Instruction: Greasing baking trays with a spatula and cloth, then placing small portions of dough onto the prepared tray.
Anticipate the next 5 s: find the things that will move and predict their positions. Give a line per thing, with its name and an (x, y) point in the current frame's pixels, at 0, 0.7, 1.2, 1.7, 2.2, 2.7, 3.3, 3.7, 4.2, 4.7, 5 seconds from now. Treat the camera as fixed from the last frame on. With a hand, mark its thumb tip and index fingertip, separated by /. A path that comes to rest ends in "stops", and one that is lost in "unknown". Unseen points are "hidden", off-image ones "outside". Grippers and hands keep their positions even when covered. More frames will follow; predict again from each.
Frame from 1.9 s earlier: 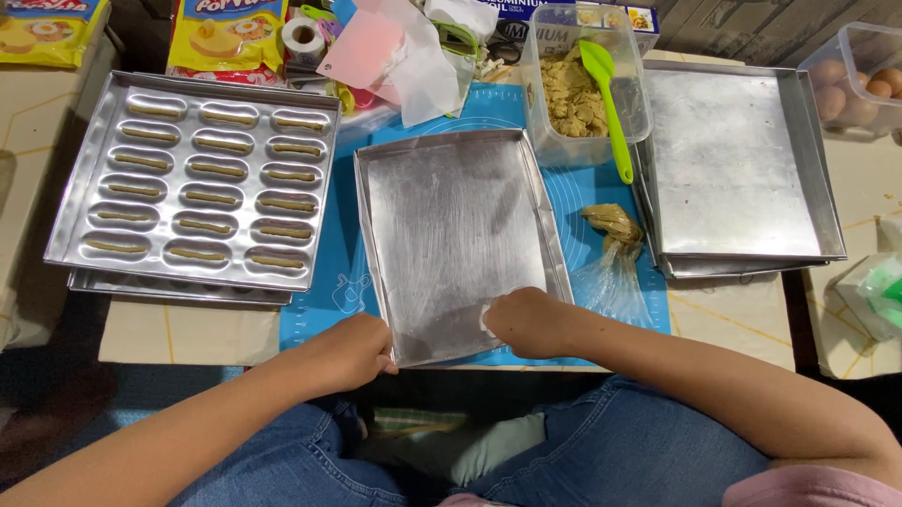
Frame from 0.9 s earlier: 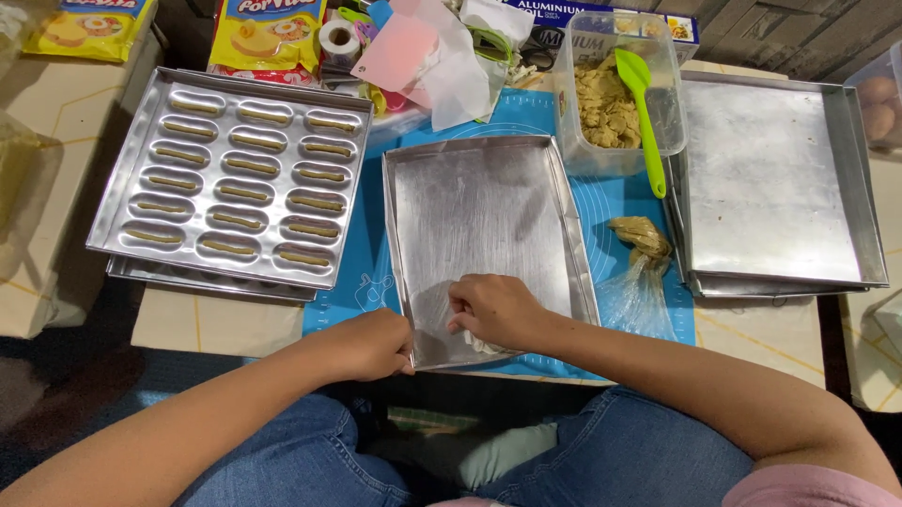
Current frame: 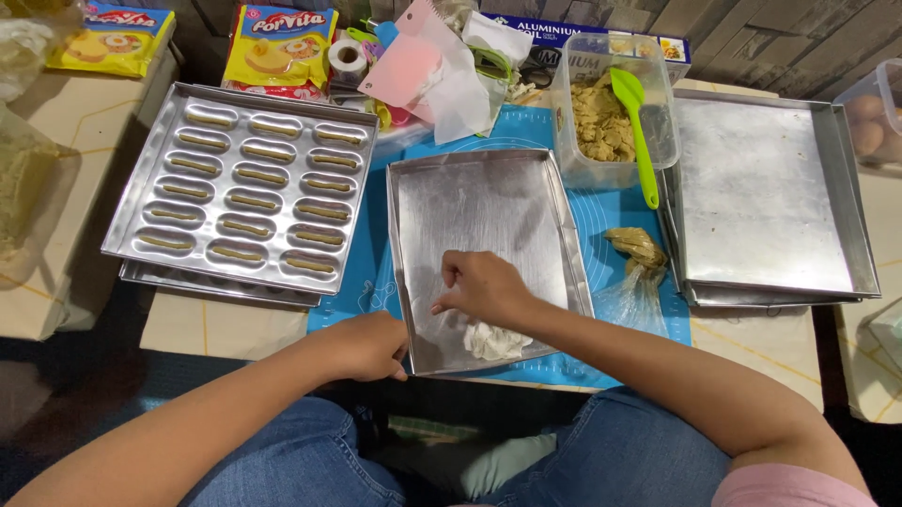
crumpled white tissue: (495, 341) (496, 337) (492, 326) (445, 324) (538, 236) (572, 260) stops
left hand: (402, 377)/(388, 374) (397, 377)/(385, 372) (400, 374)/(387, 369) (410, 355)/(396, 364) (408, 350)/(403, 361) (421, 326)/(417, 347) (473, 259)/(488, 258) (519, 224)/(525, 208) (618, 364)/(660, 296) (582, 337)/(619, 265) (584, 324)/(610, 238)
right hand: (442, 313)/(454, 293) (498, 320)/(496, 316) (518, 408)/(481, 344) (461, 408)/(419, 342) (475, 295)/(488, 230) (561, 211)/(566, 225) (583, 210)/(541, 194) (655, 166)/(555, 172) (648, 170)/(549, 165) (657, 170)/(537, 175) (678, 167)/(545, 174)

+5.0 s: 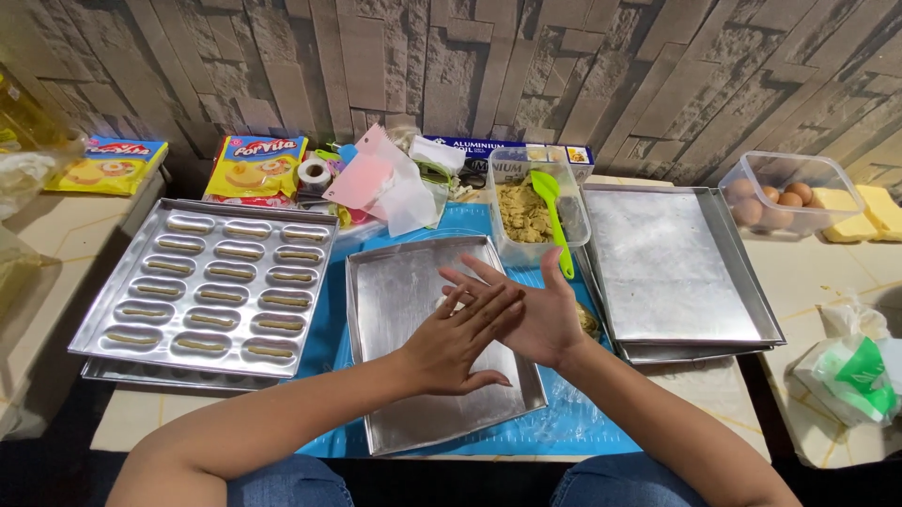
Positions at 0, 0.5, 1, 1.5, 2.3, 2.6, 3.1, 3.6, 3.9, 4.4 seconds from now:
crumpled white tissue: (464, 299) (464, 299) (468, 316) (464, 315) (466, 328) (468, 331) (507, 401) (515, 391) (517, 373) (478, 313)
left hand: (515, 385)/(525, 305) (501, 356)/(487, 266) (454, 332)/(462, 299) (445, 306)/(447, 289) (444, 338)/(457, 328) (441, 330)/(462, 325) (486, 401)/(485, 402) (514, 408)/(503, 407) (502, 387)/(498, 387) (458, 315)/(461, 314)
right hand: (565, 244)/(465, 256) (596, 243)/(471, 258) (558, 250)/(544, 282) (521, 332)/(519, 327) (516, 353)/(530, 350) (514, 353)/(529, 348) (536, 349)/(545, 363) (538, 345)/(541, 363) (530, 342)/(540, 358) (523, 348)/(539, 356)

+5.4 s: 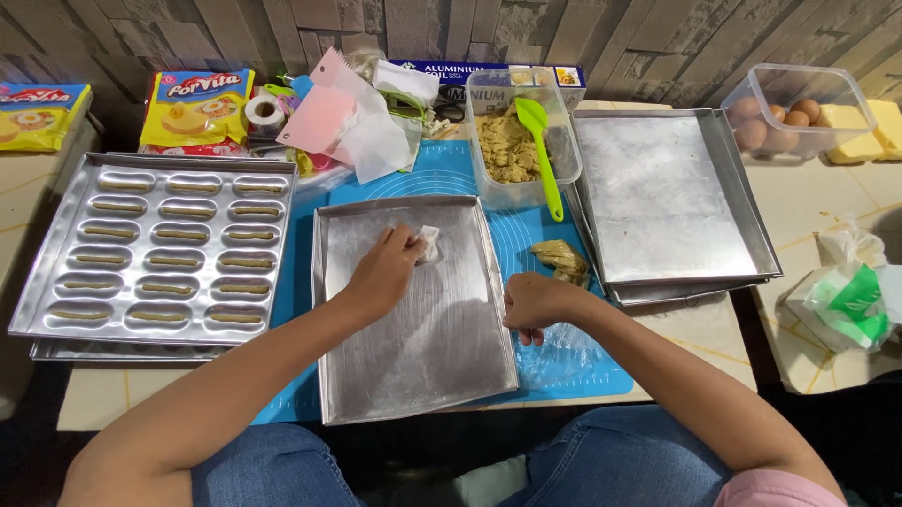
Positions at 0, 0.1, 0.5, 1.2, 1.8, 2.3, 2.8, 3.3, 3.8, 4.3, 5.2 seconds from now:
crumpled white tissue: (427, 245) (440, 256) (488, 334) (488, 379) (406, 401) (378, 315) (353, 242) (376, 224) (400, 206) (405, 234) (413, 272)
left hand: (411, 258)/(422, 250) (422, 269)/(434, 264) (468, 345)/(473, 345) (462, 387)/(466, 394) (386, 403)/(368, 413) (336, 382)/(337, 401) (327, 263)/(339, 271) (333, 221)/(341, 236) (376, 212)/(384, 219) (393, 241)/(393, 247) (381, 278)/(403, 266)
right hand: (509, 326)/(517, 337) (509, 325)/(517, 337) (508, 326)/(517, 336) (509, 326)/(515, 334) (508, 325)/(515, 331) (506, 325)/(516, 331) (504, 324)/(516, 331) (504, 325)/(519, 331) (506, 324)/(518, 330) (463, 274)/(450, 262) (432, 258)/(436, 261)

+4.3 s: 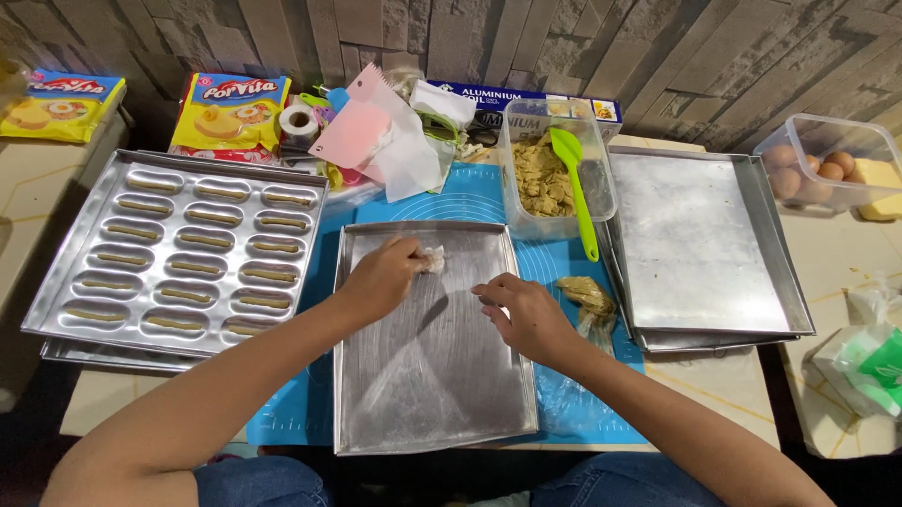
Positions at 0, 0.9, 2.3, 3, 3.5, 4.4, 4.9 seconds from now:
crumpled white tissue: (431, 259) (436, 298) (436, 280) (395, 271) (395, 264) (410, 272) (380, 245)
left hand: (418, 266)/(418, 272) (404, 304)/(427, 293) (413, 275)/(426, 272) (381, 276)/(389, 268) (387, 271)/(391, 263) (406, 284)/(412, 272) (377, 256)/(381, 242)
right hand: (487, 306)/(476, 293) (454, 285)/(458, 288) (470, 278)/(447, 271) (458, 309)/(423, 301) (452, 315)/(422, 305) (473, 273)/(438, 273) (479, 303)/(450, 290)

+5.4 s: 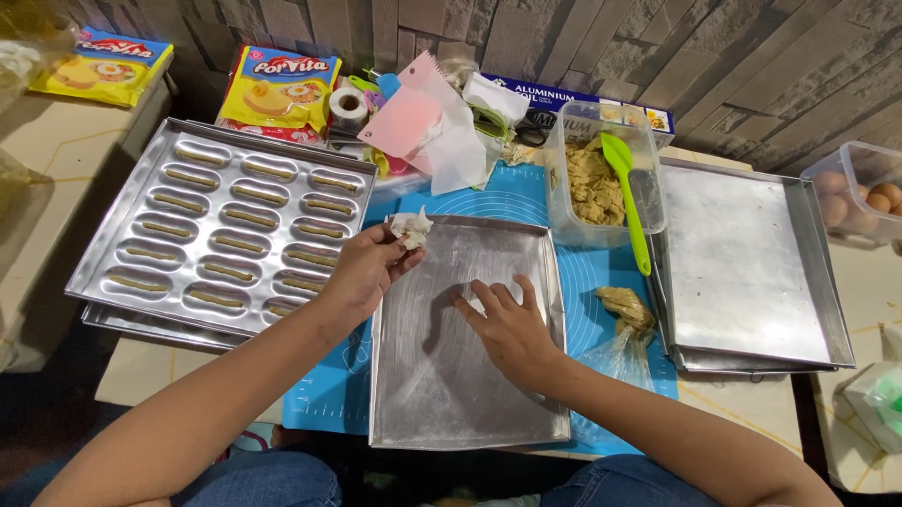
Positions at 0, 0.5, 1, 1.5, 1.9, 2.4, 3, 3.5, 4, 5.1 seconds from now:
crumpled white tissue: (410, 230) (451, 272) (466, 301) (476, 283) (519, 267) (510, 247) (471, 322) (451, 232) (466, 339) (394, 225)
left hand: (405, 243)/(409, 225) (445, 281)/(453, 269) (465, 306)/(468, 297) (464, 299)/(465, 282) (467, 452)/(463, 431) (451, 465)/(437, 442) (452, 461)/(438, 442) (451, 464)/(441, 447) (452, 462)/(442, 443) (431, 460)/(441, 447)
right hand: (492, 314)/(460, 302) (479, 295)/(462, 276) (475, 300)/(475, 294) (488, 283)/(488, 275) (520, 267)/(512, 251) (528, 259)/(507, 244) (482, 320)/(468, 318) (465, 236)/(449, 230) (471, 343)/(462, 337) (401, 240)/(395, 227)

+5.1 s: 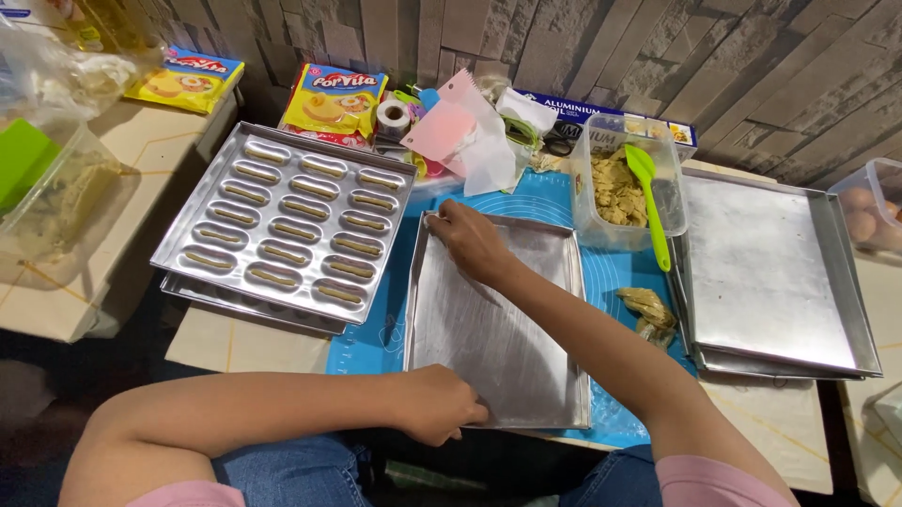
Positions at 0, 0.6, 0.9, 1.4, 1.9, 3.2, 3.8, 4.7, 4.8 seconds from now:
crumpled white tissue: (430, 218) (442, 257) (467, 296) (459, 324) (434, 371) (507, 308) hidden hidden hidden
left hand: (456, 435)/(466, 424) (456, 432)/(463, 422) (446, 418)/(452, 418) (387, 422)/(402, 406) (382, 407)/(381, 428) (401, 410)/(399, 431) (427, 440)/(409, 432) (426, 433)/(405, 426) (418, 427)/(407, 426)
right hand: (435, 233)/(430, 221) (443, 263)/(435, 256) (474, 306)/(462, 296) (472, 321)/(447, 320) (460, 361)/(426, 370) (514, 310)/(507, 313) (542, 234)/(536, 237) (552, 369)/(551, 378) (553, 385)/(553, 402)

